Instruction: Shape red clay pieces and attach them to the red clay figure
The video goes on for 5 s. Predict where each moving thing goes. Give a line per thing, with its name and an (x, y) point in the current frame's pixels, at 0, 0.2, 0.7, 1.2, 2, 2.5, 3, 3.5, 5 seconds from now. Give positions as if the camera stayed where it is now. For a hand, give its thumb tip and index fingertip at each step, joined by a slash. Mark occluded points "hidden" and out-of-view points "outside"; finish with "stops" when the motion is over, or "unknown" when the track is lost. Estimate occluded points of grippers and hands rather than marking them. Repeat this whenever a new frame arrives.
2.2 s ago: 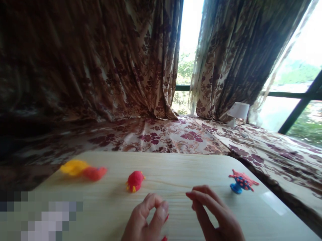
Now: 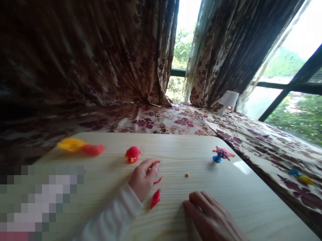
small thin red clay piece: (183, 196) (184, 198) (188, 203) (191, 207) (190, 205) (193, 204) (183, 183) (181, 189) (165, 169)
left hand: (158, 164)/(161, 162) (158, 164)/(161, 162) (159, 164)/(162, 164) (159, 165)/(162, 165) (158, 166)/(163, 168) (159, 166)/(163, 167) (156, 168)/(160, 169) (160, 175)/(166, 174) (151, 167)/(153, 169)
right hand: (199, 211)/(189, 216) (203, 214)/(185, 200) (212, 230)/(194, 211) (211, 223)/(191, 206) (212, 222)/(194, 204) (206, 212)/(192, 200) (186, 184)/(186, 191) (185, 189)/(186, 195) (171, 167)/(166, 173)

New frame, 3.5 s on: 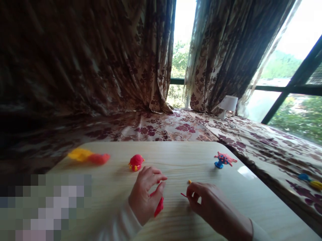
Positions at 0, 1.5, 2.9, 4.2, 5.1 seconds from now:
small thin red clay piece: (184, 195) (168, 175) hidden (157, 174) (158, 174)
tiny yellow clay ball: (189, 181) (189, 181) (189, 181) (163, 170) (161, 172)
left hand: (163, 182)/(168, 181) (154, 174)/(156, 176) (151, 173)/(154, 173) (156, 178)/(158, 176) (157, 175)/(160, 175)
right hand: (188, 195)/(189, 202) (173, 174)/(168, 180) (161, 202)/(160, 212) (166, 173)/(161, 173) (163, 173)/(159, 174)

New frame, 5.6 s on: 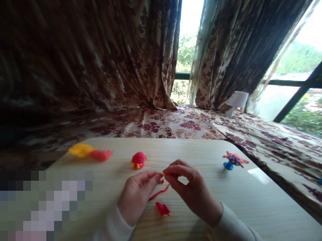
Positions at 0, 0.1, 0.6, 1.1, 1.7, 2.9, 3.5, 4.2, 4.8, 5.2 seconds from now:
right hand: (166, 175)/(162, 176) (166, 176)/(162, 177) (166, 176)/(160, 177) (165, 180)/(159, 179) (167, 177)/(163, 180) (165, 181)/(160, 182) (166, 181)/(163, 183) (165, 181)/(163, 181) (165, 180)/(164, 184) (165, 183)/(164, 179)

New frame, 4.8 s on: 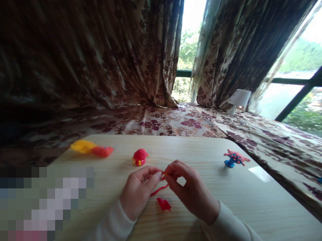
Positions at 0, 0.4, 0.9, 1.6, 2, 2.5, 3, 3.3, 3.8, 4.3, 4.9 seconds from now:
red clay figure with yellow ornaments: (140, 157) (140, 157) (140, 157) (140, 157) (140, 157) (140, 157) (140, 157) (140, 158) (140, 155) (145, 151) (147, 151)
small thin red clay piece: (164, 173) (163, 173) (163, 174) (164, 175) (163, 174) (163, 173) (161, 163) (154, 153) (153, 158) hidden hidden
left hand: (164, 172)/(164, 174) (162, 172)/(163, 174) (161, 173)/(163, 176) (162, 173)/(163, 177) (162, 174)/(164, 178) (163, 173)/(164, 175) (134, 146)/(135, 146) (141, 146)/(142, 144) (143, 154)/(144, 148) (147, 152)/(146, 143) (148, 153)/(148, 143)
right hand: (167, 177)/(166, 180) (167, 179)/(166, 175) (166, 178)/(165, 181) (167, 176)/(165, 182) (167, 177)/(167, 183) (166, 178)/(163, 176) (162, 166)/(161, 167) (154, 154)/(153, 156) stops

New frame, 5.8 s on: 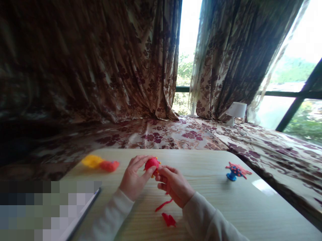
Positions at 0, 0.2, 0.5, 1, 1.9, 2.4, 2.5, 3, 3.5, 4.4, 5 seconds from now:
red clay figure with yellow ornaments: (152, 165) (153, 166) (153, 166) (153, 166) (152, 165) (152, 165) (152, 165) (153, 165) (144, 163) (145, 168) (144, 168)
left hand: (154, 166)/(153, 157) (154, 166)/(154, 158) (154, 166)/(154, 158) (154, 166)/(154, 158) (153, 165)/(152, 157) (153, 164)/(152, 157) (153, 165)/(152, 156) (154, 166)/(153, 158) (143, 163)/(143, 155) (140, 164)/(142, 160) (147, 167)/(147, 161)
right hand: (157, 168)/(157, 171) (158, 167)/(157, 171) (157, 166)/(156, 171) (158, 165)/(155, 170) (156, 168)/(155, 172) (156, 169)/(155, 173) (156, 171)/(155, 172) (157, 167)/(158, 173) (165, 170)/(163, 173) (177, 182)/(173, 183) (176, 180)/(173, 181)

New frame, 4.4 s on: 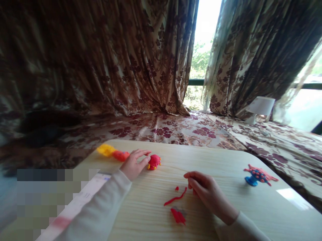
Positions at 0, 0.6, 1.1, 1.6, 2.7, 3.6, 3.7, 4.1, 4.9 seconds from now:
red clay figure with yellow ornaments: (154, 161) (154, 161) (172, 173) (183, 165) (182, 169) (182, 172) (181, 171) (185, 165) (184, 175)
left hand: (149, 157)/(152, 153) (157, 160)/(157, 154) (169, 159)/(174, 164) (175, 174)/(178, 168) (179, 180)/(183, 179) (179, 180)/(181, 180) (179, 180)/(181, 180) (178, 175)/(179, 186) (181, 177)/(180, 177)
right hand: (187, 179)/(184, 179) (187, 177)/(183, 177) (183, 185)/(177, 173) (190, 174)/(186, 173) (186, 179)/(184, 178) (189, 178)/(182, 176) (188, 179)/(182, 175) (191, 179)/(183, 173) (185, 175)/(182, 178)

